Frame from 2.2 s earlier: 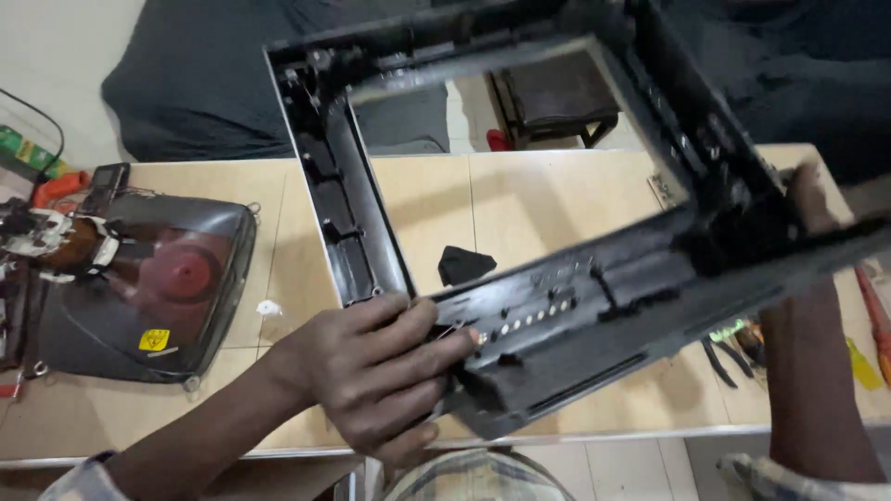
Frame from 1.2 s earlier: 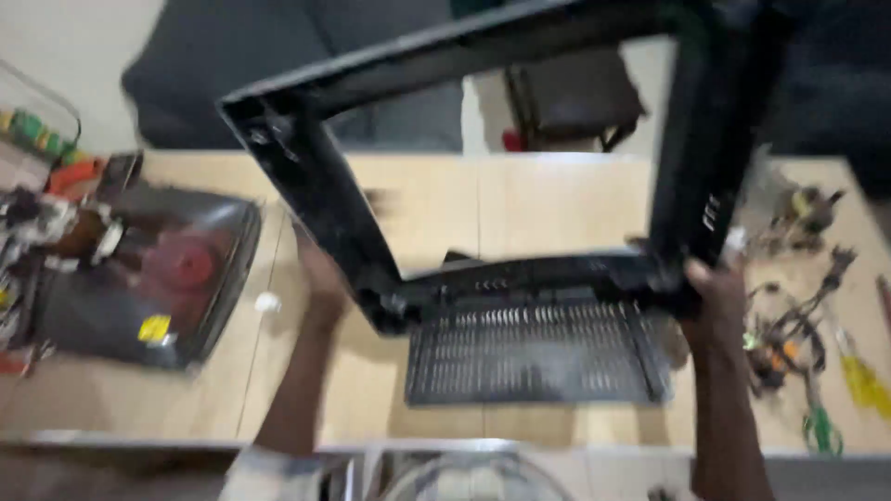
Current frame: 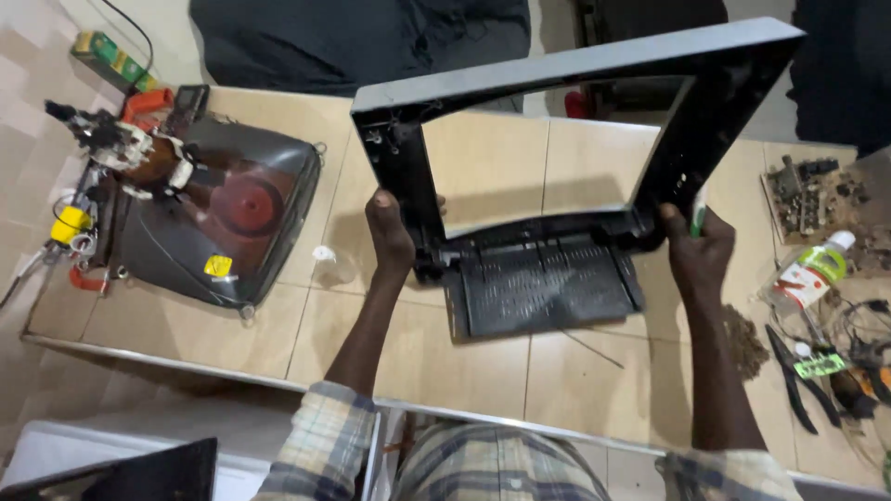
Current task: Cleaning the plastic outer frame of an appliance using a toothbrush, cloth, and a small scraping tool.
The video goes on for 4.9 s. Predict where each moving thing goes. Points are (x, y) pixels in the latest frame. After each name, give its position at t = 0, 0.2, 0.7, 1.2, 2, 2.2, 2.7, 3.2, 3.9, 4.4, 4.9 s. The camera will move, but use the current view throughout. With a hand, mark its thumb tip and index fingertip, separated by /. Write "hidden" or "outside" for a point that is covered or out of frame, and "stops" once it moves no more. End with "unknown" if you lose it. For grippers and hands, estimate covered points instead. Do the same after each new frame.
black plastic TV frame: (536, 244) (541, 240) (538, 258) (530, 251) (530, 249) (533, 246) (537, 255) (534, 256) (535, 259) (539, 264) (542, 263)
green and white toothbrush: (697, 217) (695, 197) (704, 222) (754, 299) (500, 290) (496, 291) (497, 294) (521, 274) (619, 260) (674, 371) (723, 355)
left hand: (378, 200)/(432, 185) (390, 176)/(430, 184) (407, 190)/(414, 207) (414, 198)/(409, 198) (416, 207)/(407, 206) (418, 207)/(407, 205) (425, 212)/(410, 209) (423, 206)/(411, 202) (431, 187)/(423, 186) (442, 172)/(434, 199) (433, 175)/(434, 195)
right hand: (668, 207)/(676, 225) (661, 202)/(678, 228) (674, 225)/(677, 217) (744, 326)/(731, 308) (516, 304)/(507, 296) (504, 322)/(495, 313) (512, 343)/(507, 316) (558, 284)/(541, 275) (660, 293)/(640, 262) (693, 410)/(692, 381) (730, 384)/(731, 361)

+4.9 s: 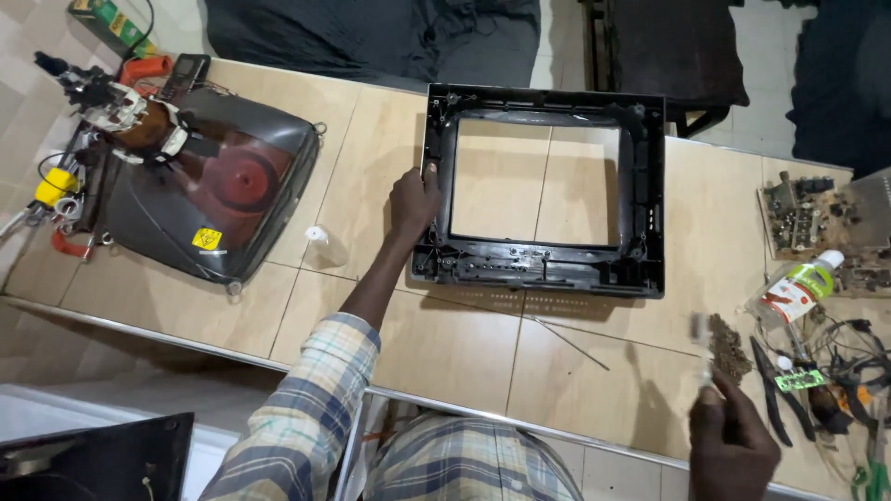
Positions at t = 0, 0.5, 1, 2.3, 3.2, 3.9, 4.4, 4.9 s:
black plastic TV frame: (533, 262) (531, 262) (528, 260) (600, 189) (606, 203) (673, 241) (532, 284) (540, 244)
green and white toothbrush: (704, 362) (704, 327) (715, 310) (627, 266) (626, 222) (608, 263) (694, 318) (716, 309)
left hand: (431, 166)/(430, 186) (421, 173)/(423, 193) (436, 172)/(417, 182) (598, 93)/outside (572, 109)/(588, 6) (659, 168)/(723, 44) (419, 181)/(416, 105) (404, 189)/(386, 125)
right hand: (709, 391)/(712, 369) (710, 361)/(710, 345) (711, 342)/(703, 333) (634, 285)/(605, 298) (644, 243)/(636, 232) (632, 274)/(617, 275) (703, 280)/(689, 260) (747, 220)/(728, 182)

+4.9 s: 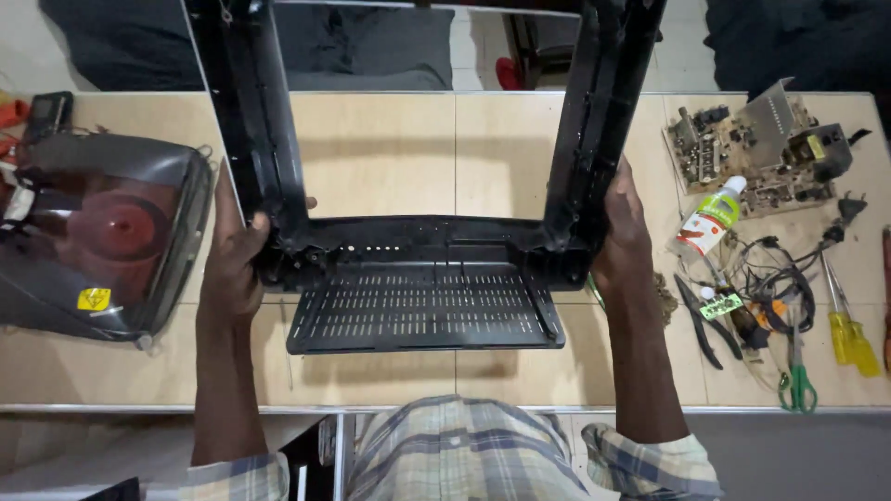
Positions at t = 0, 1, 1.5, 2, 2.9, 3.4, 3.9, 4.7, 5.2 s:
black plastic TV frame: (425, 244) (440, 243) (447, 256) (438, 264) (432, 276) (426, 262) (426, 257) (425, 243) (430, 256)
small black cloth: (433, 243) (433, 243) (433, 243) (433, 243) (624, 288) (509, 268) (500, 252) (500, 252) (503, 272)
thin metal scraping tool: (519, 325) (519, 325) (519, 325) (519, 325) (519, 325) (519, 325) (493, 340) (550, 240) (535, 282)
left hand: (264, 217)/(236, 149) (261, 186)/(282, 158) (303, 194)/(296, 164) (306, 221)/(302, 197) (313, 230)/(303, 204) (322, 213)/(304, 190) (322, 207)/(311, 183) (467, 280)/(479, 271) (458, 325)/(485, 299)
right hand: (616, 181)/(600, 143) (629, 153)/(623, 104) (587, 174)/(588, 147) (590, 214)/(569, 203) (630, 302)/(632, 292) (543, 291)/(538, 284) (543, 356)/(531, 344) (575, 226)/(575, 227) (551, 265)/(556, 269)

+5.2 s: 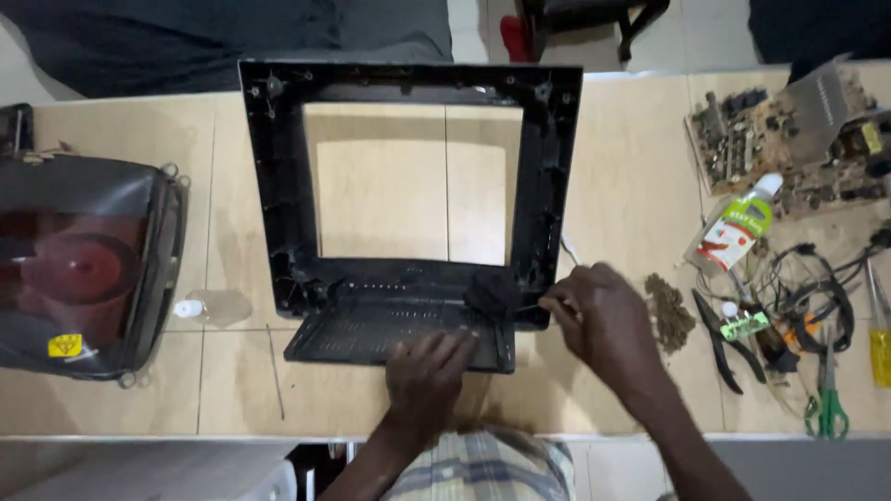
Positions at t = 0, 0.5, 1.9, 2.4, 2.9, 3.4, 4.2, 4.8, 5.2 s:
black plastic TV frame: (412, 283) (409, 288) (401, 291) (399, 287) (397, 284) (402, 294) (402, 291) (395, 295) (392, 293)
thin metal scraping tool: (529, 306) (522, 302) (512, 323) (505, 308) (503, 311) (518, 327) (508, 318) (518, 321) (507, 313)
left hand: (445, 357)/(474, 330) (451, 358)/(470, 338) (456, 355)/(469, 345) (460, 354)/(470, 341) (459, 352)/(470, 334) (459, 353)/(470, 344) (459, 353)/(470, 342) (460, 346)/(468, 344) (454, 347)/(461, 352)
right hand: (545, 296)/(551, 299) (546, 305)/(553, 303) (526, 325)/(535, 327) (523, 320)/(532, 320) (520, 315)/(530, 317) (527, 318)/(537, 321) (527, 319)/(536, 325) (540, 316)/(549, 319) (522, 320)/(534, 321)

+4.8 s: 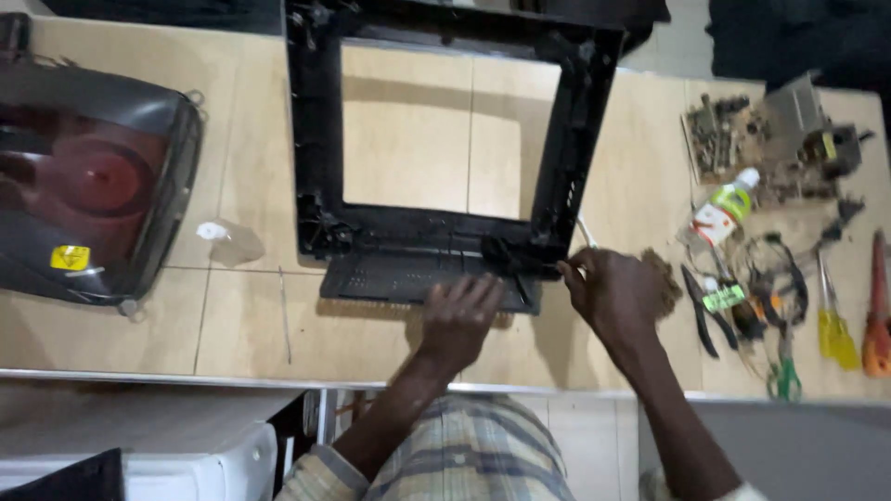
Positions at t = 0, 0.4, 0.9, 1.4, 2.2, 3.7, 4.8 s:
small black cloth: (507, 256) (506, 252) (507, 256) (516, 252) (519, 261) (516, 257) (525, 255)
thin metal scraping tool: (547, 266) (537, 259) (529, 259) (544, 256) hidden hidden hidden
left hand: (493, 285)/(501, 284) (490, 283)/(497, 288) (492, 283)/(500, 280) (491, 283)/(499, 281) (485, 304)/(503, 279) (490, 299)/(504, 276) (485, 292)/(514, 262)
right hand: (566, 264)/(573, 269) (549, 268)/(557, 272) (548, 260)/(553, 263) (556, 258)/(563, 263) (556, 263)/(569, 275) (541, 276)/(551, 275) (548, 273)/(560, 279)

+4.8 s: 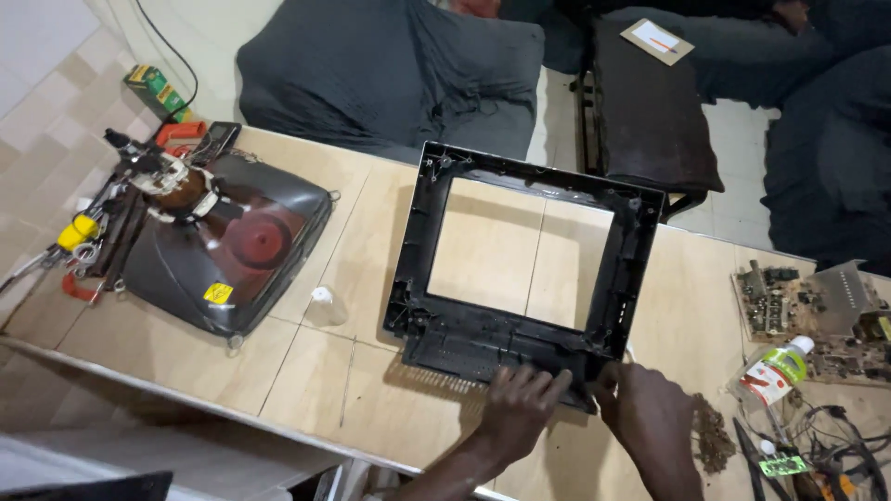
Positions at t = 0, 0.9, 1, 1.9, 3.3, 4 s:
small black cloth: (574, 367) (573, 362) (573, 362) (590, 356) (580, 340) (584, 347)
thin metal scraping tool: hidden (617, 380) (606, 371) (594, 338) hidden hidden
left hand: (532, 394)/(564, 372) (539, 383)/(563, 369) (543, 383)/(565, 367) (560, 369)/(587, 342) (548, 367)/(567, 354) (540, 356)/(560, 360)
right hand: (595, 387)/(604, 396) (647, 407)/(647, 410) (628, 400)/(626, 398) (584, 364)/(594, 347) (618, 380)/(607, 369) (622, 370)/(606, 365)

